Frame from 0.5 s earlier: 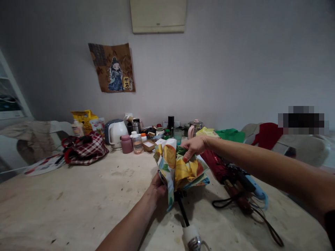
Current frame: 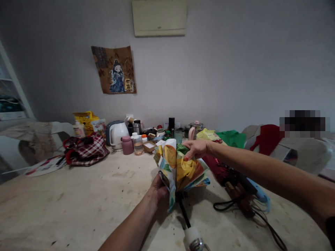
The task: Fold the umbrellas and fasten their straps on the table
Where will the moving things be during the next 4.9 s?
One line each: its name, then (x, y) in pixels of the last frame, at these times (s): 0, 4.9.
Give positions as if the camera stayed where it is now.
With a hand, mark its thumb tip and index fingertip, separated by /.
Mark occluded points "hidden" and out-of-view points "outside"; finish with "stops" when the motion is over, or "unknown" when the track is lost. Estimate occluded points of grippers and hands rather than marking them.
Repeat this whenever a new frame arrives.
yellow, green and white patterned folding umbrella: (177, 172) (173, 165)
left hand: (169, 170)/(174, 169) (165, 164)/(166, 164)
right hand: (185, 160)/(184, 155) (196, 152)/(192, 151)

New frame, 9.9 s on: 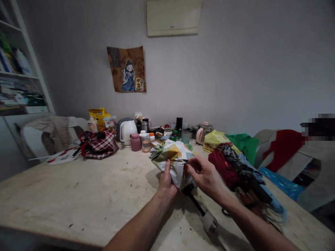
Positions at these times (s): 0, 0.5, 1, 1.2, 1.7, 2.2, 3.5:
right hand: (189, 165)/(188, 167) (183, 166)/(182, 169) (184, 172)/(186, 178) (186, 171)/(186, 171) (187, 172)/(185, 166) (186, 168)/(182, 168) (187, 197)/(183, 209)

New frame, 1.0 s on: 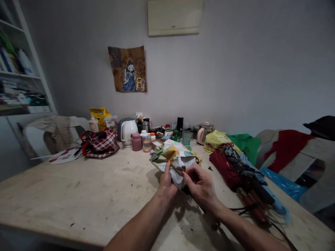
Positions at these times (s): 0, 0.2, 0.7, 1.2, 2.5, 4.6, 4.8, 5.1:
right hand: (185, 172)/(187, 178) (187, 171)/(187, 171) (189, 172)/(187, 165) (187, 168)/(183, 168) (188, 197)/(184, 209) (194, 168)/(194, 176) (194, 169)/(193, 174) (196, 164)/(197, 172)

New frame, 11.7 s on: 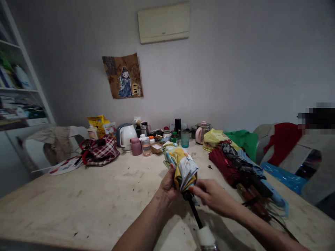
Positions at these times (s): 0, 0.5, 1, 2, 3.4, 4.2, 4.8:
yellow, green and white patterned folding umbrella: (182, 169) (191, 179) (190, 179) (191, 179) (189, 176) (186, 167) (189, 169)
left hand: (174, 162)/(185, 163) (174, 167)/(191, 169) (175, 168)/(192, 170) (181, 172)/(191, 170) (188, 184)/(193, 175) (196, 184)/(192, 169) (200, 185)/(197, 172)
right hand: (190, 185)/(197, 194) (184, 160)/(187, 162) (183, 151)/(182, 152) (179, 158)/(181, 157) (182, 155)/(179, 146) (183, 158)/(180, 137) (189, 155)/(185, 132)

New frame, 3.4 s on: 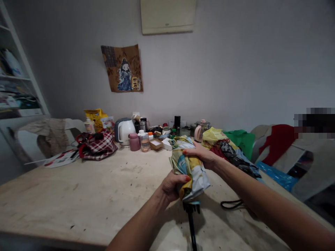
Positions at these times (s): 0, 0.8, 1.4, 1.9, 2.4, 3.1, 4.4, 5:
yellow, green and white patterned folding umbrella: (189, 173) (187, 164) (190, 166) (192, 165) (180, 157) (188, 174) (172, 155) (169, 155)
left hand: (189, 180)/(194, 172) (196, 181)/(193, 167) (200, 182)/(198, 169) unknown
right hand: (184, 152)/(180, 143) (185, 154)/(183, 134) (192, 152)/(188, 129) (188, 150)/(188, 132) (190, 166)/(195, 164) (196, 168)/(185, 159) (181, 185)/(177, 182) (178, 183)/(179, 182)

